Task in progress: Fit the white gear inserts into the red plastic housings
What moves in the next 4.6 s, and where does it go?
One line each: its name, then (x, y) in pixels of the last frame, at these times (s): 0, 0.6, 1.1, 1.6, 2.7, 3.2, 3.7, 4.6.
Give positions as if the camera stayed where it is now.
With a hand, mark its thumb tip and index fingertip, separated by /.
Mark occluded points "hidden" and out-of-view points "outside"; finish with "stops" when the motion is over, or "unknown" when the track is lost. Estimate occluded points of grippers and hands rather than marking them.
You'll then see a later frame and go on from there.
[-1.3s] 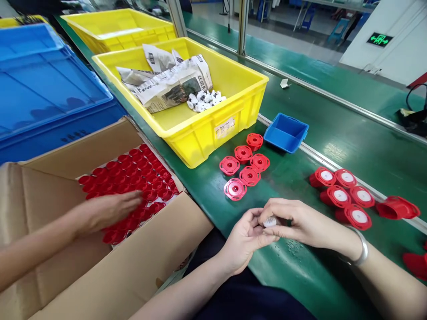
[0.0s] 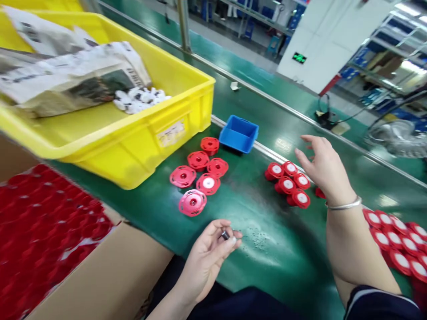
red plastic housing: (208, 184) (208, 184) (208, 184) (208, 184) (208, 184) (274, 190) (299, 185) (299, 185)
red plastic housing: (192, 203) (192, 203) (192, 203) (192, 203) (192, 203) (192, 203) (192, 203) (240, 222)
red housing with white insert: (275, 171) (275, 171) (275, 171) (279, 172) (323, 188) stops
red housing with white insert: (290, 168) (290, 168) (290, 168) (296, 165) (338, 190) stops
red housing with white insert: (302, 181) (302, 181) (302, 181) (308, 183) (343, 207) stops
white gear insert: hidden (316, 179) (321, 192) (321, 192) hidden hidden hidden hidden
white gear insert: (225, 236) (226, 234) (229, 234) (227, 237) (227, 238) (232, 240) (240, 232) (254, 219)
left hand: (235, 239)/(230, 226) (235, 238)/(229, 224) (239, 239)/(233, 225) (236, 242)/(229, 228) (238, 245)/(232, 230) (231, 238)/(232, 230) (242, 251)/(233, 232) (243, 232)/(243, 206)
right hand: (296, 152)/(300, 139) (312, 186)/(315, 173) (317, 196)/(320, 177) (274, 172)/(273, 161) (233, 196)/(222, 178) (272, 203)/(268, 191) (236, 257)/(222, 247) (252, 227)/(241, 217)

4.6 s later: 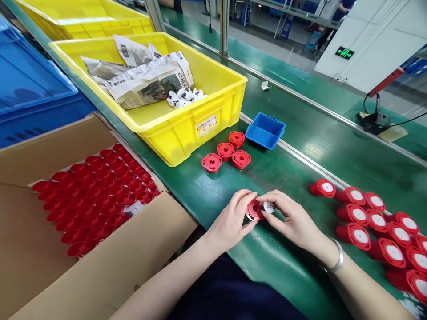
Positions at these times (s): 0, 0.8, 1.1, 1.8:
red plastic housing: (255, 210) (259, 211) (301, 207) (355, 234)
white gear insert: (268, 207) (259, 210) (301, 206) (357, 233)
left hand: (256, 218)/(259, 194) (261, 225)/(263, 188) (296, 226)/(311, 188) (325, 220)/(347, 187)
right hand: (265, 212)/(257, 202) (293, 207)/(293, 189) (332, 200)/(332, 187) (315, 241)/(308, 222)

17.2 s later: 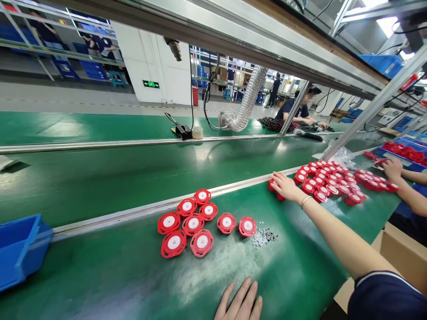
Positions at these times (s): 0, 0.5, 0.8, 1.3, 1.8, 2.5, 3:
red housing with white insert: (187, 207) (187, 207) (187, 207) (187, 207) (187, 207) (221, 190) hidden
red housing with white insert: (193, 224) (193, 224) (193, 224) (193, 224) (193, 224) (227, 202) hidden
red housing with white insert: (227, 223) (227, 223) (221, 221) (264, 184) hidden hidden hidden
right hand: (269, 185)/(268, 176) (241, 236)/(231, 212) (225, 232)/(217, 225) (263, 185)/(259, 178) (235, 191)/(232, 177) (226, 197)/(218, 188) (273, 186)/(269, 178)

